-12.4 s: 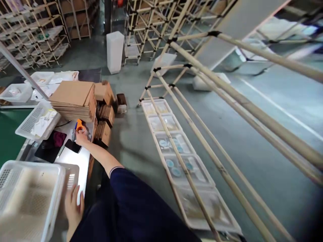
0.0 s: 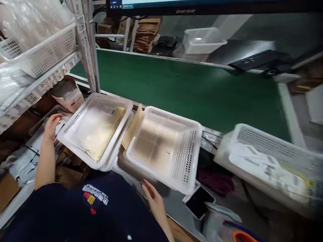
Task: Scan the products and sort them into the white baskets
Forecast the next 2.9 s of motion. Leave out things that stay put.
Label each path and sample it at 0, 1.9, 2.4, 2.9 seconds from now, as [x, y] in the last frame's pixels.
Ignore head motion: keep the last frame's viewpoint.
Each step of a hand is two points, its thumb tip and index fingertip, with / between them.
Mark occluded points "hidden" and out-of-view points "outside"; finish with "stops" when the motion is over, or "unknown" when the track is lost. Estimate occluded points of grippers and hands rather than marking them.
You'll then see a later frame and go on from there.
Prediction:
white barcode slip: hidden [150, 175] [161, 156] [146, 160]
left hand: [64, 113]/[64, 114] [134, 164]/[134, 144] [158, 160]/[154, 154] [156, 171]/[147, 161]
right hand: [141, 185]/[141, 182] [149, 175]/[145, 171] [191, 198]/[198, 197] [205, 211]/[233, 222]

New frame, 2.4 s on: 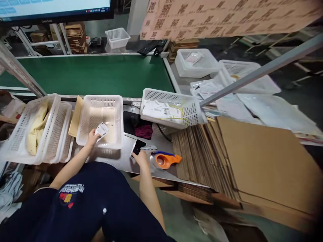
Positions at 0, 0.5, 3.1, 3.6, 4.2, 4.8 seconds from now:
gray barcode scanner: [149, 148] [149, 150] [138, 158] [132, 133] [125, 122] [118, 123]
white barcode slip: [102, 130] [92, 138] [97, 130] hidden hidden hidden
clear and yellow product bag: [35, 128] [35, 128] [69, 104] [108, 130] [101, 125] [94, 135]
clear and yellow product bag: hidden hidden hidden [44, 123] [44, 123] [44, 117]
left hand: [101, 135]/[98, 132] [100, 143]/[95, 140] [93, 123]/[87, 125] [101, 125]/[96, 120] [93, 126]/[91, 123] unknown
right hand: [133, 151]/[138, 148] [143, 154]/[157, 153] [138, 165]/[138, 159] [131, 139]/[134, 136] [123, 127]/[124, 124] [120, 128]/[120, 126]

